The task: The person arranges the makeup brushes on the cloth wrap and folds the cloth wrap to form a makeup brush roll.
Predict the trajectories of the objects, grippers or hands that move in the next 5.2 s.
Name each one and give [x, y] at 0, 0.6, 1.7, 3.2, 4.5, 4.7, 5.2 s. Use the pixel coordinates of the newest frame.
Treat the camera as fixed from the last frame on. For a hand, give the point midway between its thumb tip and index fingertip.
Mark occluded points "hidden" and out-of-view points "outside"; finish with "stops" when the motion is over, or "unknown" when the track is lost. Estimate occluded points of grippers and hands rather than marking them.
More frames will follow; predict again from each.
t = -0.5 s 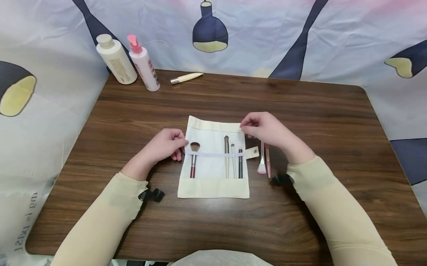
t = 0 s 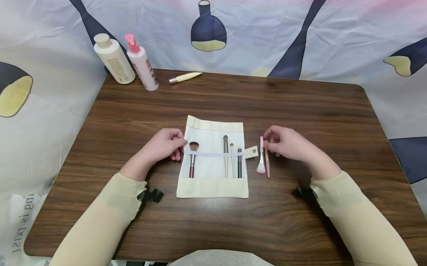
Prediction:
rose-gold brush with orange bristles: [267, 159] [270, 159] [249, 135] [208, 143] [205, 160] stops
right hand: [259, 142] [261, 144] [245, 119] [202, 130] [198, 143] [205, 132] [250, 136]

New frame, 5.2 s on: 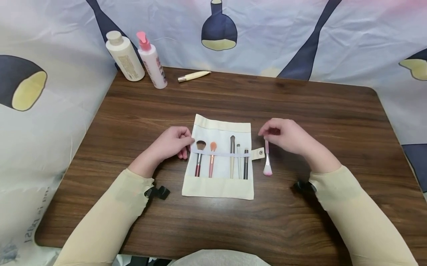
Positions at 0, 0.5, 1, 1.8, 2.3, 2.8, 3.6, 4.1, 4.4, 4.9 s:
pink brush with white-pink bristles: [268, 157] [267, 157] [278, 158] [255, 123] [231, 131] [227, 133] [224, 154] [222, 159] stops
right hand: [258, 137] [263, 161] [272, 165] [250, 119] [227, 122] [223, 123] [219, 140] [216, 146] [222, 136] [253, 149]

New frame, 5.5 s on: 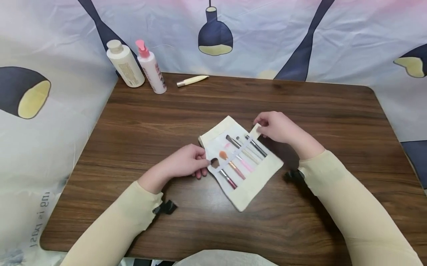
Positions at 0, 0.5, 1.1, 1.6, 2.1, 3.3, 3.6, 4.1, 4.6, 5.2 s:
cream cloth brush wrap: [240, 162] [244, 150] [245, 149] [244, 148] [244, 143] stops
rose-gold brush with orange bristles: [232, 165] [248, 157] [249, 156] [249, 156] hidden hidden hidden hidden hidden hidden
pink brush with white-pink bristles: [239, 157] [247, 148] [247, 143] [247, 143] [247, 143] hidden hidden hidden hidden hidden
cream-handled brush with dark tip: [242, 149] [243, 140] stops
left hand: [203, 167] [218, 180] [208, 165] [204, 167] [202, 153] [203, 144] [226, 151] [234, 160] [228, 158] [224, 153]
right hand: [250, 127] [236, 113] [262, 166] [271, 171] [275, 156] [274, 146] [271, 142] [258, 151] [263, 151] [264, 149]

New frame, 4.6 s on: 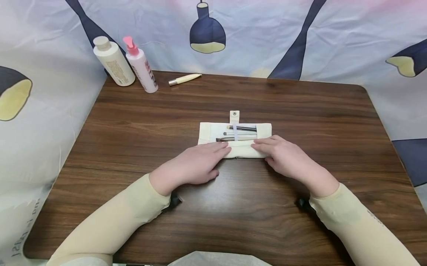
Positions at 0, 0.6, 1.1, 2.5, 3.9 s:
left hand: [220, 160] [215, 155] [215, 151] [208, 128] [225, 127]
right hand: [255, 152] [255, 150] [255, 150] [256, 132] [237, 124]

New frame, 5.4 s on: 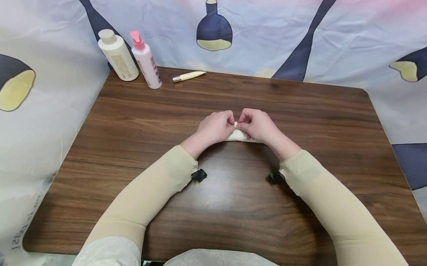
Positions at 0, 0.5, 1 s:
left hand: [228, 126] [225, 126] [206, 132]
right hand: [233, 126] [235, 125] [268, 139]

